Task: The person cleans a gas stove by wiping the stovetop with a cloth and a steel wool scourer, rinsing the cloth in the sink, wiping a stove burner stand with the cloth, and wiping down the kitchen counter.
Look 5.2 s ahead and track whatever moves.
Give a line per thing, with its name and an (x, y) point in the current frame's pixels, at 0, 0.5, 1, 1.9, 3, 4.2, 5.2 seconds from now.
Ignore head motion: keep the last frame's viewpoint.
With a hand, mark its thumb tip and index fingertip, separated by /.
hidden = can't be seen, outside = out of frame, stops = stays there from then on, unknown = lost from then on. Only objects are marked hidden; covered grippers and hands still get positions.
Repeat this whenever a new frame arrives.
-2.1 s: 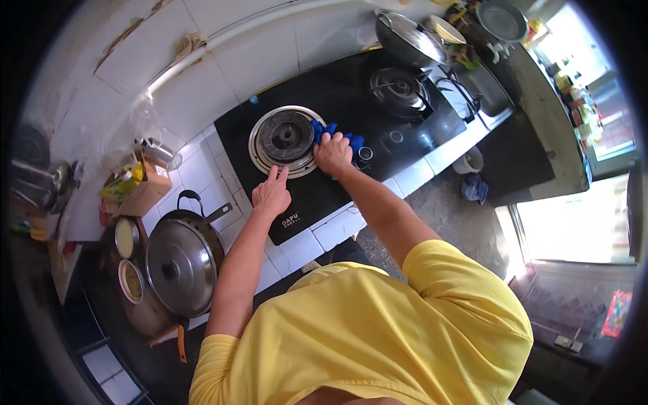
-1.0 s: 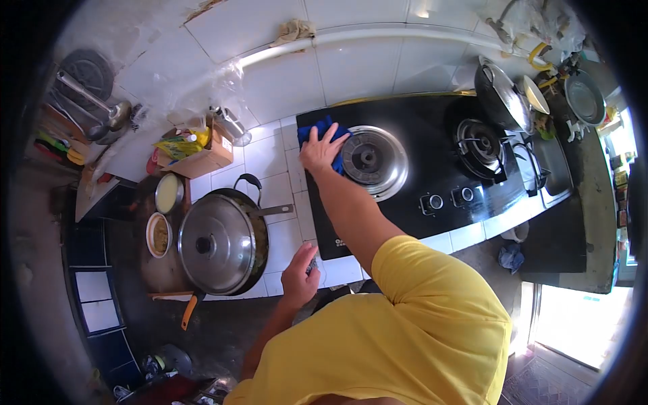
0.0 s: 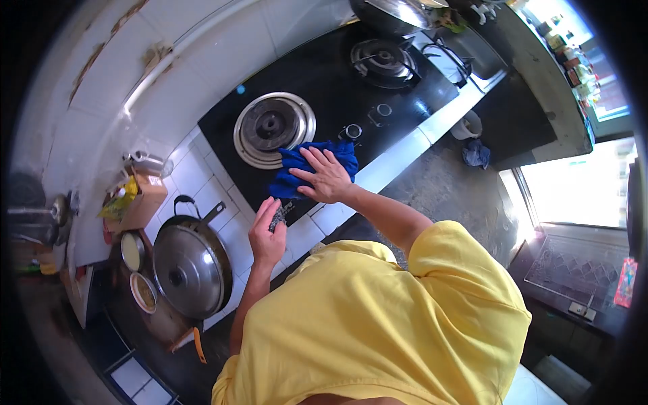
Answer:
blue cloth: (314, 165) (391, 130) (437, 73) (308, 98) (342, 92) stops
steel wool scourer: (276, 219) (309, 186) (337, 150) (272, 155) (313, 132) hidden hidden
left hand: (278, 222)/(277, 203) (309, 190)/(309, 171) (337, 154)/(336, 137) (283, 179)/(276, 153) (296, 130)/(299, 124) (321, 154)/(303, 137) (321, 153)/(302, 135)
right hand: (300, 188)/(293, 169) (402, 137)/(396, 124) (429, 68)/(429, 58) (311, 109)/(305, 98) (311, 140)/(303, 127) (303, 127)/(303, 126) (304, 128)/(303, 129)

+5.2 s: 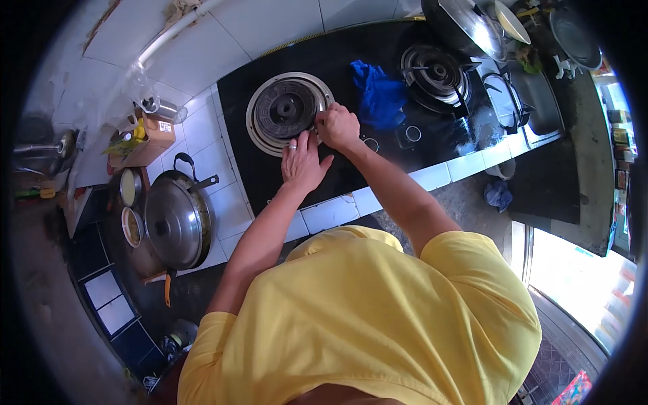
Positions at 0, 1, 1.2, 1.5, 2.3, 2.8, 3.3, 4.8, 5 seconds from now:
left hand: (328, 157)/(314, 132) (329, 158)/(313, 133) (330, 157)/(313, 133) (328, 156)/(313, 132) (328, 157)/(314, 131) (328, 159)/(314, 134) (323, 163)/(312, 137) (311, 167)/(299, 142) (311, 167)/(299, 143)
right hand: (320, 125)/(319, 123) (323, 116)/(319, 113) (319, 96)/(316, 94) (316, 90)/(313, 90) (314, 88)/(308, 87) (323, 103)/(323, 105) (318, 123)/(319, 122) (321, 112)/(323, 114) (306, 137)/(311, 137)

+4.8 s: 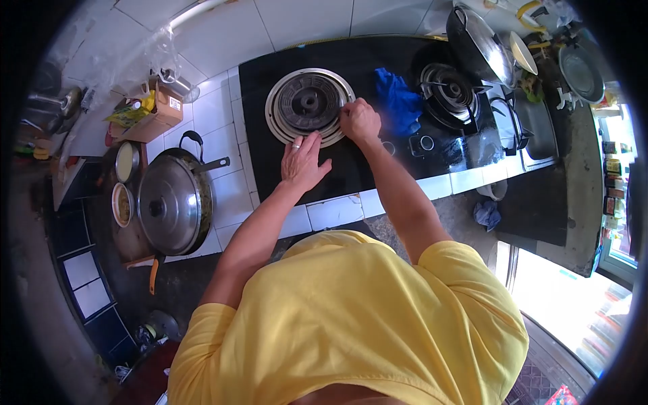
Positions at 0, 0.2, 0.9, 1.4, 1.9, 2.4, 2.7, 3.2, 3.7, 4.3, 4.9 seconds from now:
left hand: (328, 162)/(319, 136) (328, 162)/(319, 136) (316, 157)/(304, 133) stops
right hand: (344, 110)/(344, 113) (327, 132)/(330, 133) (359, 111)/(359, 109) (343, 112)/(341, 109) (346, 106)/(343, 103) (344, 124)/(338, 121) (347, 108)/(341, 105) (344, 98)/(339, 95) (343, 118)/(340, 118) (334, 127)/(334, 127) (343, 116)/(345, 117)

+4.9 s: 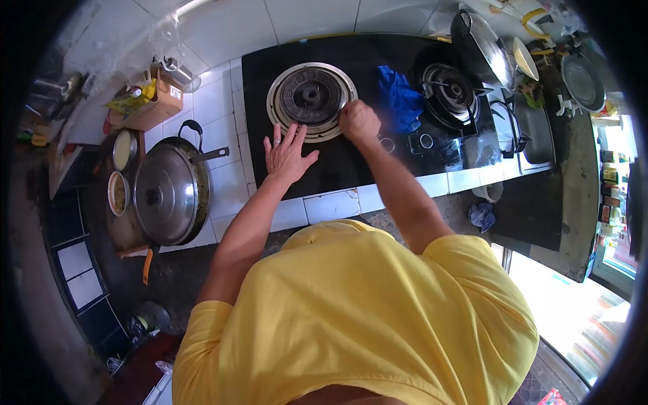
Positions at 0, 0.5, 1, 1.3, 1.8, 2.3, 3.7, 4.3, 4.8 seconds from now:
blue cloth: (399, 99) (399, 99) (399, 99) (399, 99) (399, 99) (400, 95) (361, 94) (381, 88) (381, 88)
steel wool scourer: hidden hidden hidden (333, 128) (303, 132) (273, 137) hidden (283, 145) (338, 149)
left hand: (314, 155)/(303, 126) (316, 153)/(304, 124) (313, 154)/(302, 126) (313, 155)/(302, 126) (310, 154)/(298, 127) (271, 141)/(271, 118) (276, 136)/(283, 116) (282, 131)/(271, 123) (298, 146)/(299, 129)
right hand: (345, 111)/(346, 112) (334, 123)/(338, 125) (312, 137)/(314, 137) (336, 137)/(325, 132) (342, 124)/(340, 118) (379, 99)/(382, 86) (351, 81)/(340, 76) (331, 138)/(335, 117) (343, 161)/(341, 141)

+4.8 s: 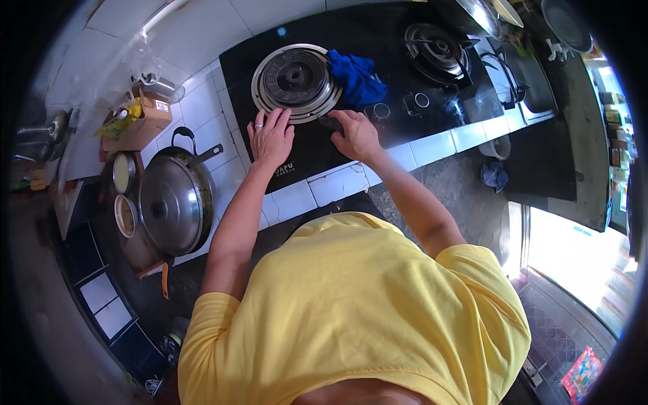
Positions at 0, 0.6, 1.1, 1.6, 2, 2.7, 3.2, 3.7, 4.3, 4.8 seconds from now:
blue cloth: (355, 78) (355, 78) (355, 78) (355, 78) (355, 78) (355, 78) (355, 78) (355, 78) (355, 78) (332, 53)
steel wool scourer: (331, 123) (364, 69) (330, 63) (334, 89) (336, 69) (302, 106) (330, 81) (326, 64) (312, 110) (275, 141)
left hand: (290, 129)/(288, 111) (273, 112)/(258, 99) (309, 128)/(299, 106) (290, 120)/(272, 100) (286, 111)/(261, 88) (294, 100)/(287, 93) (323, 126)/(309, 104) (322, 128)/(309, 106) (318, 116)/(305, 104) (274, 138)/(267, 126)
right hand: (338, 134)/(333, 115) (362, 77)/(366, 59) (333, 73)/(326, 70) (339, 98)/(337, 85) (339, 75)/(336, 74) (302, 104)/(296, 97) (332, 90)/(331, 89) (328, 64)/(327, 63) (325, 93)/(324, 99) (337, 45)/(336, 35)

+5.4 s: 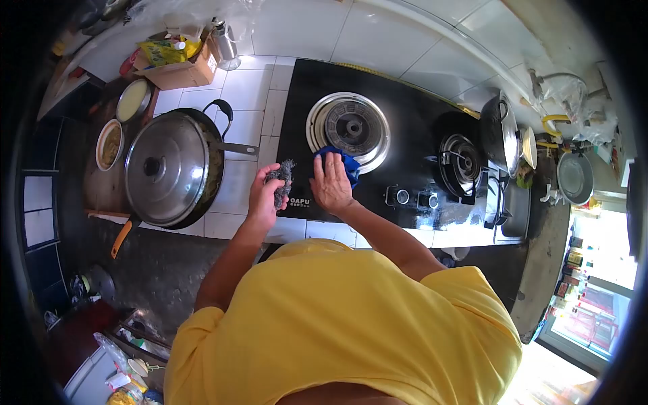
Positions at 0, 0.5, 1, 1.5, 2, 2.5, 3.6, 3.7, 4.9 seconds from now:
blue cloth: (339, 165) (313, 88) (334, 195) (308, 76) (432, 121) (420, 128) (429, 135) (433, 135) hidden
steel wool scourer: (280, 182) (251, 205) (264, 209) (263, 223) (278, 212) (292, 203) (312, 205) (310, 204) (335, 204)
left hand: (281, 182)/(277, 165) (252, 205)/(247, 187) (266, 211)/(263, 192) (263, 226)/(256, 211) (277, 214)/(274, 198) (293, 203)/(289, 187) (312, 207)/(311, 189) (310, 208)/(309, 189) (337, 207)/(332, 190)
right hand: (312, 181)/(318, 157) (280, 93)/(291, 76) (321, 226)/(316, 209) (280, 89)/(282, 73) (415, 121)/(429, 114) (396, 125)/(406, 114) (408, 132)/(420, 123) (410, 133)/(422, 123) (446, 146)/(444, 144)

